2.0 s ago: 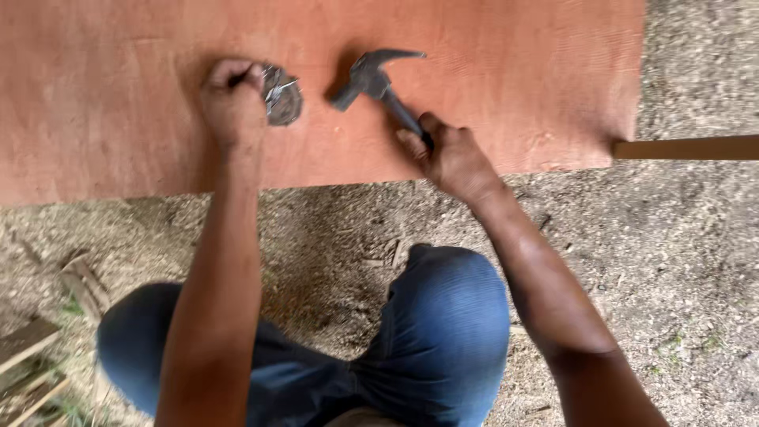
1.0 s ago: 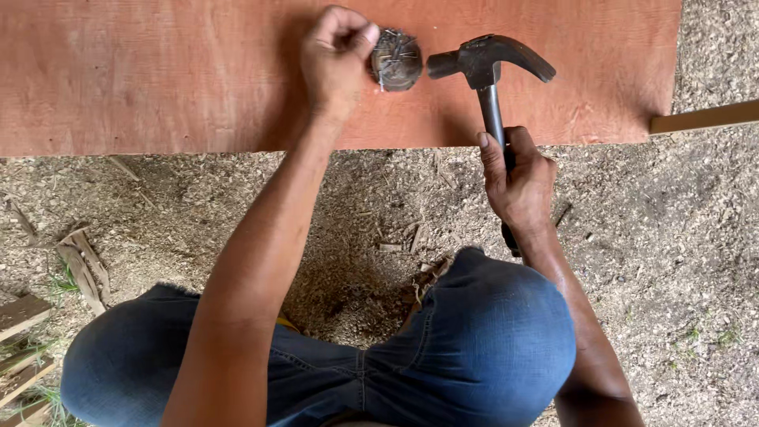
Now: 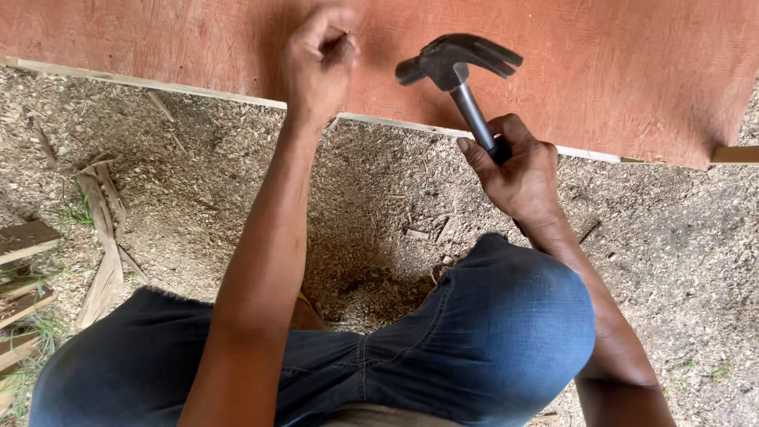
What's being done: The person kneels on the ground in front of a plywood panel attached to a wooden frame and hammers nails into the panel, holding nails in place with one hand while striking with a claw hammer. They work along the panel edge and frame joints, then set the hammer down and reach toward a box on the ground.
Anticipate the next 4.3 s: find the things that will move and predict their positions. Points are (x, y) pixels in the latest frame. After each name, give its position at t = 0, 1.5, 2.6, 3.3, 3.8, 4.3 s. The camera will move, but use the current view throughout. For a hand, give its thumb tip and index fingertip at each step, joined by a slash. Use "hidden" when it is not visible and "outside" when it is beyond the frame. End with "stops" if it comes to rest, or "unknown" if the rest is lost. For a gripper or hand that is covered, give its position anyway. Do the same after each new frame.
claw hammer: (470, 109) (456, 117) (491, 115) (453, 114) (472, 101) (523, 89)
left hand: (347, 36)/(358, 21) (389, 102)/(391, 97) (336, 88)/(326, 103) (365, 72)/(373, 69) stops
right hand: (465, 142)/(485, 139) (473, 147)/(486, 146) (491, 134)/(507, 142) (469, 138)/(482, 128) (481, 133)/(495, 124) (510, 116)/(523, 113)

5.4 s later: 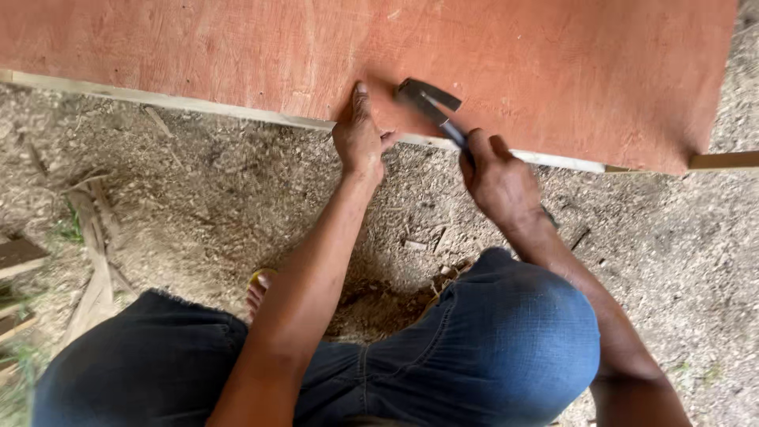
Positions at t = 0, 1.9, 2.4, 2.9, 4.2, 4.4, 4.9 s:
claw hammer: (453, 132) (522, 73) (522, 69) (524, 74) (540, 132) (532, 136) (510, 144)
left hand: (361, 90)/(365, 89) (424, 16)/(428, 24) unknown
right hand: (464, 152)/(479, 149) (514, 95)/(522, 108) (512, 96)/(520, 110) (514, 96)/(522, 108) (538, 157)/(551, 171) (532, 157)/(543, 171) (519, 169)/(534, 175)

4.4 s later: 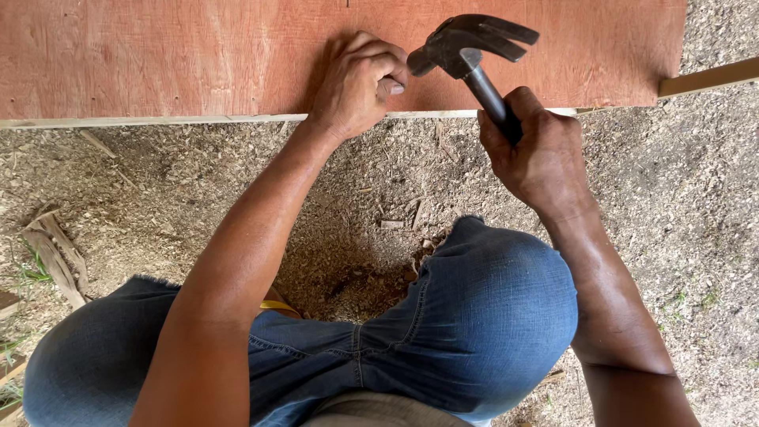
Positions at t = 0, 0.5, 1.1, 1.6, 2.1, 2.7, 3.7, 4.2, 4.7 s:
claw hammer: (484, 90) (464, 102) (494, 91) (509, 82) (534, 89) (450, 105) (482, 98) (511, 115) (528, 128)
small steel nail: (347, 4) (347, 4) (347, 4) (347, 4) (347, 4) (347, 4) (347, 4) (443, 51) (458, 79)
left hand: (397, 86)/(398, 87) (394, 88)/(398, 90) (391, 93)/(392, 94) (357, 70)/(357, 59) (365, 73)/(365, 66) (366, 71)/(366, 64) (365, 38)/(381, 25) (440, 45)/(443, 48) (457, 78)/(463, 81)
right hand: (487, 114)/(502, 127) (477, 128)/(495, 132) (497, 120)/(515, 130) (510, 117)/(526, 126) (516, 118)/(527, 129) (473, 121)/(479, 104) (483, 125)/(491, 116) (510, 140)/(523, 127) (522, 152)/(532, 153)

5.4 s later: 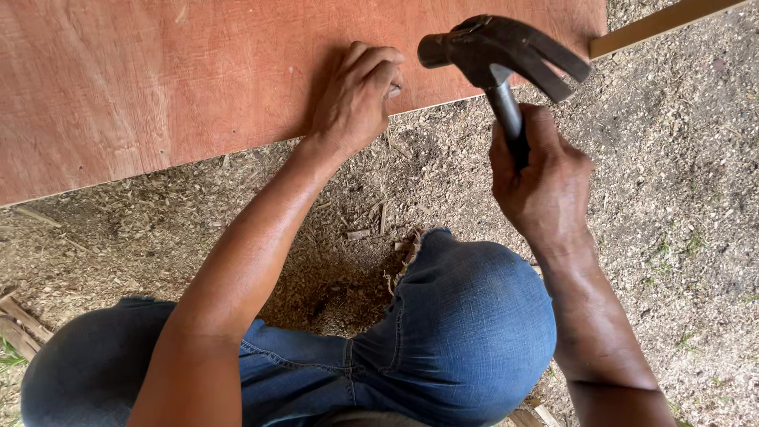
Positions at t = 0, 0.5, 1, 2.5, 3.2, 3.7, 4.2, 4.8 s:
claw hammer: (504, 104) (499, 111) (497, 110) (500, 93) (469, 63) (424, 22) (443, 40) (626, 118)
left hand: (386, 82)/(391, 85) (386, 83)/(394, 86) (386, 104)/(389, 133) (361, 80)/(365, 72) (344, 15)/(346, 12) unknown
right hand: (498, 131)/(512, 119) (493, 136)/(497, 128) (480, 132)/(493, 121) (488, 122)/(508, 103) (469, 96)/(480, 91) (431, 59)/(444, 48) (446, 76)/(459, 75) (598, 143)/(611, 150)

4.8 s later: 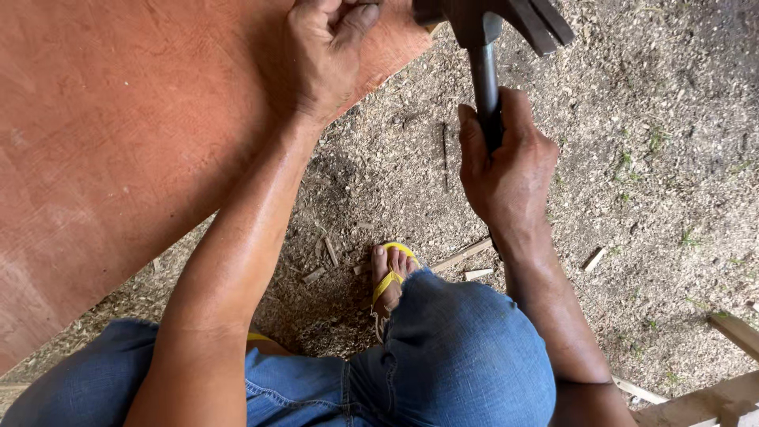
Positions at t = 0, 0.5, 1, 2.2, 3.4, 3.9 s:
claw hammer: (483, 74) (492, 47) (483, 58) (577, 21) (528, 88) (486, 50)
left hand: (371, 1)/(374, 5) (399, 20)/(404, 23) (414, 27)/(415, 27) (382, 52)/outside (376, 58)/outside (377, 50)/outside
right hand: (468, 110)/(485, 112) (494, 86)/(496, 96) (483, 90)/(487, 103) (542, 33)/(546, 45) (529, 126)/(536, 103) (482, 91)/(494, 58)

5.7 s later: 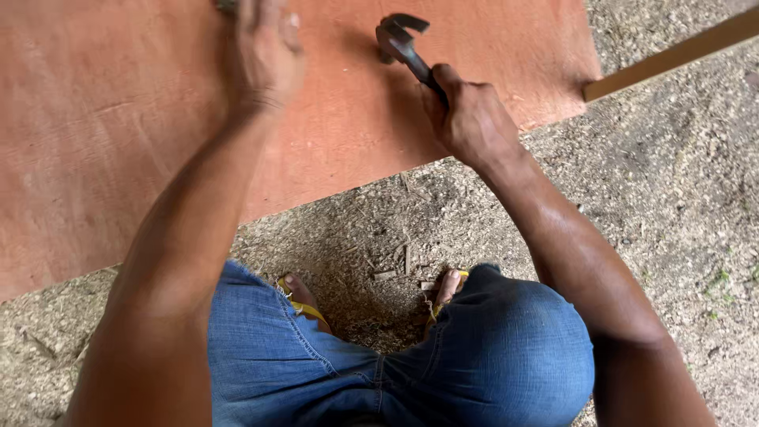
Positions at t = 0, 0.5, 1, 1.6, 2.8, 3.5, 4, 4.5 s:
claw hammer: (420, 69) (417, 69) (428, 82) (552, 98) (603, 145) (573, 143) (571, 139) (613, 154)
right hand: (430, 88)/(441, 86) (417, 87)/(432, 88) (429, 101)/(442, 100) (548, 115)/(552, 123) (601, 172)/(603, 168) (577, 170)/(583, 173) (576, 168)/(584, 173) (582, 169)/(590, 175)

